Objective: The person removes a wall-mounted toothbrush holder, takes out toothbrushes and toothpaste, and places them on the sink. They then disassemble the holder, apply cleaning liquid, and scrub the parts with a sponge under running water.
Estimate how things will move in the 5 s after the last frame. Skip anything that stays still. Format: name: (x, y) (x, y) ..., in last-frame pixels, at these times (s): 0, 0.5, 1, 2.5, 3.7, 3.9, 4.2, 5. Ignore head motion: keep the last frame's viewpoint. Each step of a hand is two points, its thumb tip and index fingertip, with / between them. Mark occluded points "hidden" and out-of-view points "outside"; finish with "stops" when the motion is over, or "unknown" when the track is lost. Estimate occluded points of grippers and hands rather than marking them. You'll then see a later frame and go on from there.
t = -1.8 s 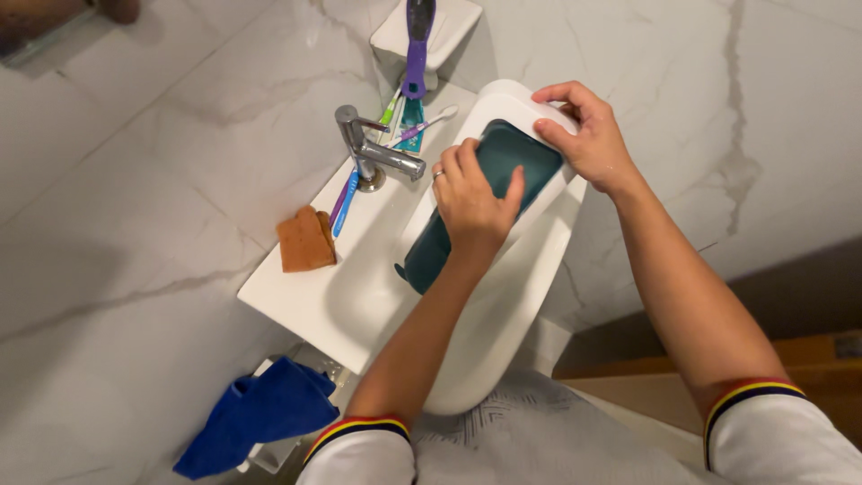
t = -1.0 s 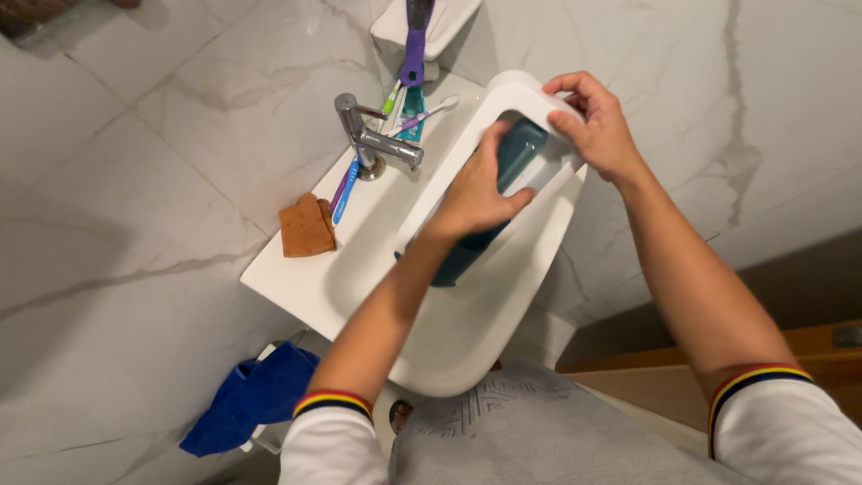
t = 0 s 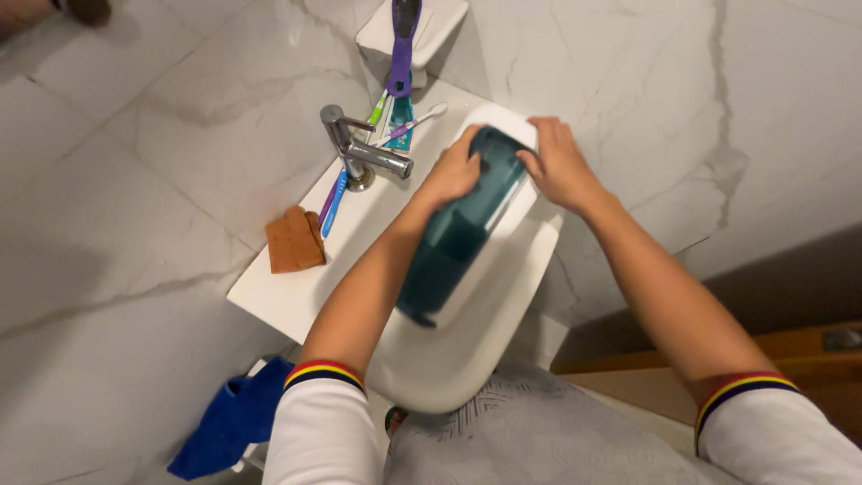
white toothbrush holder body: (488, 222) (464, 233) (475, 232) (475, 257) (489, 248) (490, 252) (492, 251) (450, 273)
long teal holder cover: (465, 216) (450, 214) (460, 214) (460, 224) (473, 226) (473, 226) (473, 227) (478, 155)
short teal holder compartment: (439, 267) (438, 267) (456, 271) (449, 271) (469, 267) (468, 269) (466, 272) (451, 206)
left hand: (479, 156)/(488, 122) (455, 164)/(457, 118) (462, 159)/(459, 114) (472, 172)/(483, 159) (496, 153)/(492, 152) (496, 159)/(490, 156) (494, 158)/(490, 158) (464, 124)/(494, 106)
right hand: (521, 151)/(530, 120) (496, 143)/(486, 110) (492, 138)/(486, 119) (499, 180)/(494, 162) (508, 169)/(504, 151) (506, 170)/(504, 152) (505, 174)/(500, 151) (491, 160)/(494, 144)

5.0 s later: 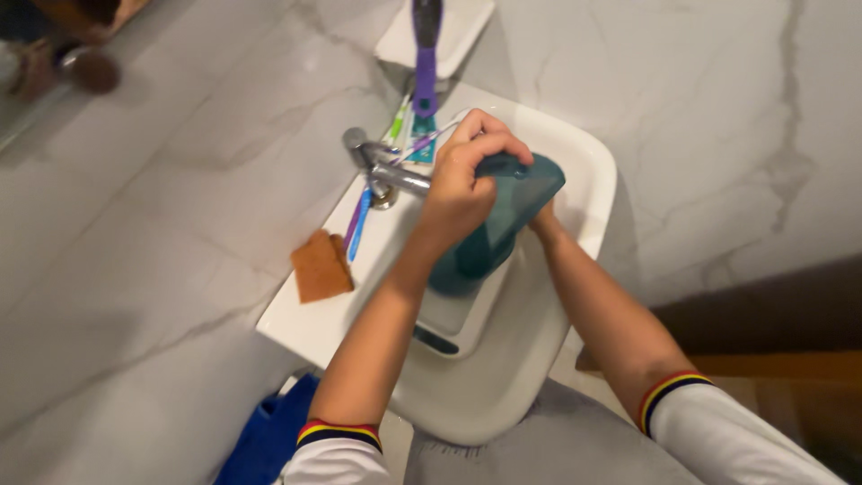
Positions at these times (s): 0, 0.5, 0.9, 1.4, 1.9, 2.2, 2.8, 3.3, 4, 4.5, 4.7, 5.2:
white toothbrush holder body: (465, 299) (494, 179) (537, 128) (580, 109) (643, 95) (683, 82) (654, 76) (563, 81) (561, 120) (514, 218) (494, 257) (462, 315)
long teal holder cover: (498, 209) (430, 254) (413, 265) (421, 262) (428, 271) (427, 243) (429, 250) (445, 249) (445, 272) (441, 268) (435, 271) (435, 257)
short teal holder compartment: (471, 263) (429, 320) (414, 321) (449, 306) (477, 271) (472, 222) (463, 224) (472, 224) (467, 237) (470, 233) (464, 237) (474, 227)
left hand: (483, 177)/(516, 159) (381, 235)/(417, 206) (372, 251)/(399, 221) (370, 260)/(375, 228) (369, 287)/(352, 281) (387, 276)/(377, 266) (407, 288)/(401, 285) (422, 264)/(399, 253) (456, 313)/(454, 303) (449, 325)/(450, 307) (438, 320)/(444, 302) (459, 278)/(441, 277)
right hand: (504, 182)/(507, 165) (535, 116)/(540, 85) (599, 62)/(616, 25) (686, 32)/outside (782, 23)/outside outside outside outside (638, 64)/(649, 28) (556, 153)/(559, 129) (523, 187)/(526, 167) (391, 147)/(376, 110)

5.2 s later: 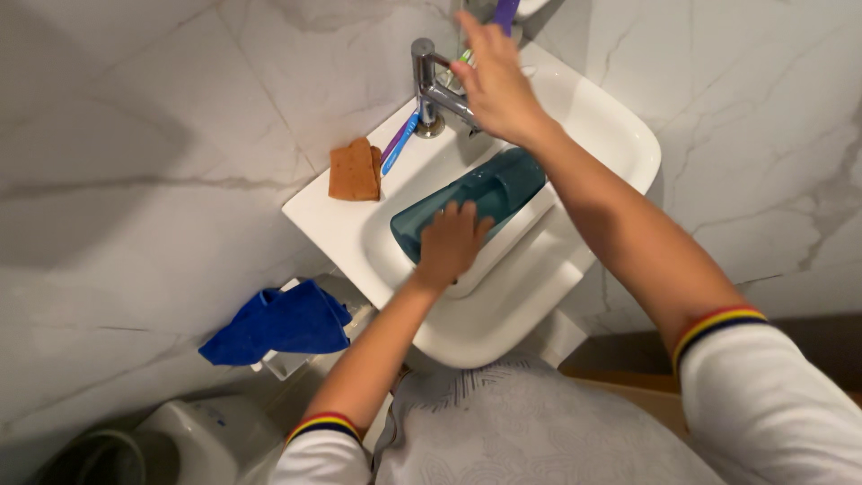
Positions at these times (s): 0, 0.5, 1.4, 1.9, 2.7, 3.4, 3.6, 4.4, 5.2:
long teal holder cover: (465, 202) (488, 200) (480, 194) (468, 208) (458, 212) (465, 214) (466, 213) (471, 131) (415, 162)
short teal holder compartment: (512, 179) (524, 162) (526, 148) (516, 167) (501, 159) (517, 174) (522, 170) (490, 189) (453, 220)
left hand: (486, 222)/(469, 218) (469, 118)/(478, 127) (471, 164)/(468, 156) (436, 191)/(436, 185) (421, 207)/(425, 192) (424, 195)/(431, 185) (418, 201)/(427, 188) (466, 200)/(424, 131) (417, 183)/(419, 166)
right hand: (463, 67)/(461, 24) (469, 60)/(434, 28) (485, 149)/(503, 133) (464, 189)/(459, 169) (460, 207)/(452, 164) (461, 213)/(470, 199) (465, 215)/(475, 203) (478, 164)/(491, 157) (484, 90)/(481, 117)

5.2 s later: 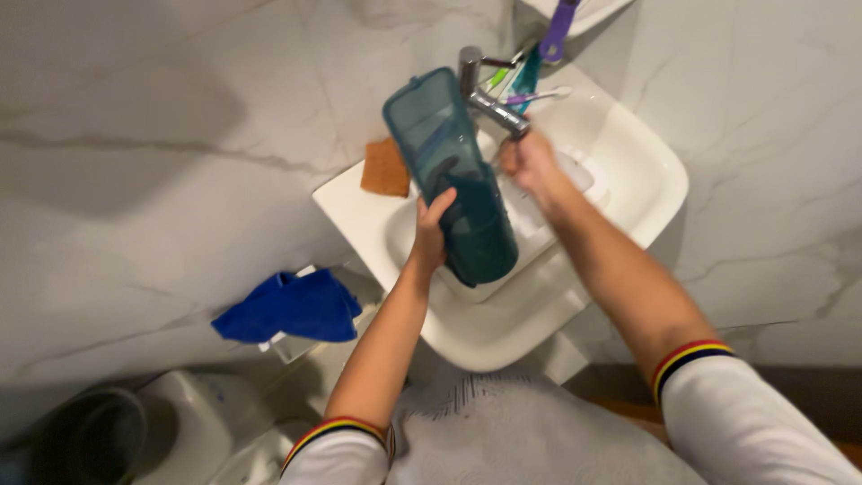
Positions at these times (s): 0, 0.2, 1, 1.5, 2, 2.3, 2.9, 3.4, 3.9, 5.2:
long teal holder cover: (447, 168) (446, 167) (454, 164) (466, 182) (460, 226) (464, 231) (468, 226) (469, 223) (469, 223) (469, 211)
short teal holder compartment: (478, 229) (480, 224) (486, 239) (492, 252) (494, 287) (495, 288) (495, 286) (492, 285) (492, 285) (529, 218)
left hand: (448, 188)/(451, 173) (445, 182)/(452, 171) (449, 175)/(462, 166) (456, 110)/(420, 88) (493, 187)/(471, 194) (499, 192)/(478, 195) (498, 187)/(479, 191) (508, 182)/(487, 186) (505, 181)/(490, 184) (488, 168)/(470, 160)
right hand: (521, 107)/(515, 133) (530, 73)/(523, 63) (462, 187)/(470, 176) (473, 190)/(471, 190) (471, 221)/(491, 230) (477, 217)/(496, 226) (483, 211)/(503, 222) (486, 211)/(501, 221) (484, 212)/(495, 217) (529, 261)/(546, 191)

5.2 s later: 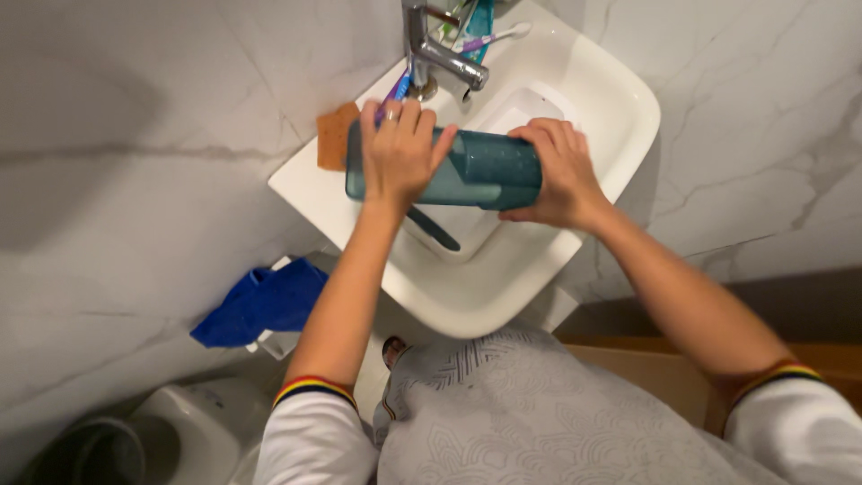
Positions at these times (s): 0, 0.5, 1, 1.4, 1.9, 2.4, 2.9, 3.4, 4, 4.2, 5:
long teal holder cover: (438, 168) (437, 131) (439, 142) (437, 146) (436, 153) (442, 157) (432, 170) (363, 145) (368, 138) stops
short teal holder compartment: (501, 168) (488, 190) (479, 198) (476, 201) (468, 205) (472, 213) (516, 181) (524, 160) (494, 161) stops
left hand: (452, 119)/(431, 113) (471, 159)/(435, 131) (474, 169)/(457, 154) (469, 176)/(454, 157) (466, 178)/(453, 165) (471, 189)/(456, 171) (439, 198)/(454, 179) (349, 188)/(397, 129) (374, 165)/(405, 138) stops
right hand: (506, 214)/(515, 137) (504, 184)/(484, 165) (475, 210)/(470, 183) (472, 216)/(470, 184) (460, 237)/(474, 195) (472, 245)/(480, 205) (544, 209)/(540, 145) (566, 138)/(533, 138) (538, 139)/(496, 147) stops

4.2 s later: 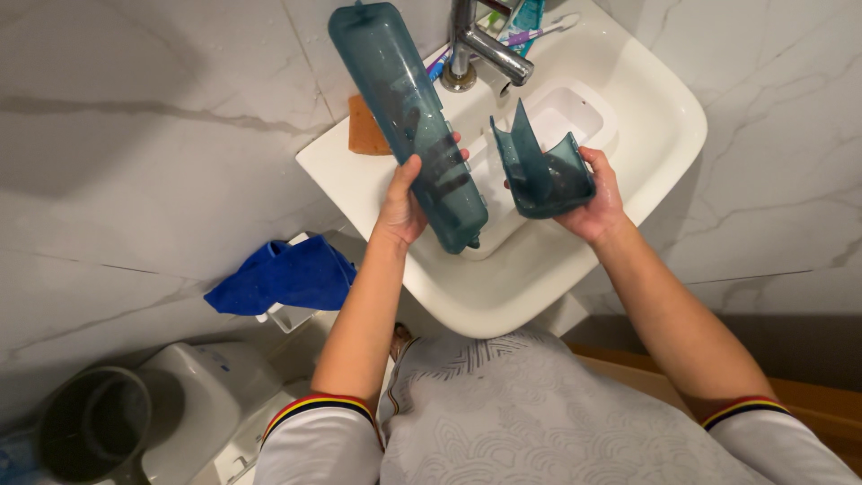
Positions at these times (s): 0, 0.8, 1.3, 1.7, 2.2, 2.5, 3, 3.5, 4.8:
long teal holder cover: (408, 128) (407, 130) (361, 149) (360, 147) (354, 158) (338, 171) (417, 138) (480, 184) (458, 195)
short teal holder compartment: (543, 167) (543, 166) (542, 128) (565, 113) (545, 128) (545, 128) (545, 128) (545, 128) hidden
orange sponge: (365, 128) (365, 128) (365, 128) (365, 128) (365, 128) (359, 137) (418, 135) (527, 147) (254, 384)
left hand: (415, 157)/(441, 130) (411, 155)/(438, 134) (392, 189)/(383, 149) (399, 193)/(379, 146) (399, 205)/(374, 160) (383, 211)/(359, 176) (416, 169)/(443, 149) (461, 177)/(471, 168) (305, 245)/(281, 221)
right hand: (582, 148)/(536, 148) (588, 149)/(531, 150) (543, 142)/(564, 131) (560, 126)/(586, 121) (441, 142)/(427, 121) (376, 140)/(355, 113) (463, 148)/(459, 113) (562, 149)/(540, 125) (351, 196)/(305, 221)

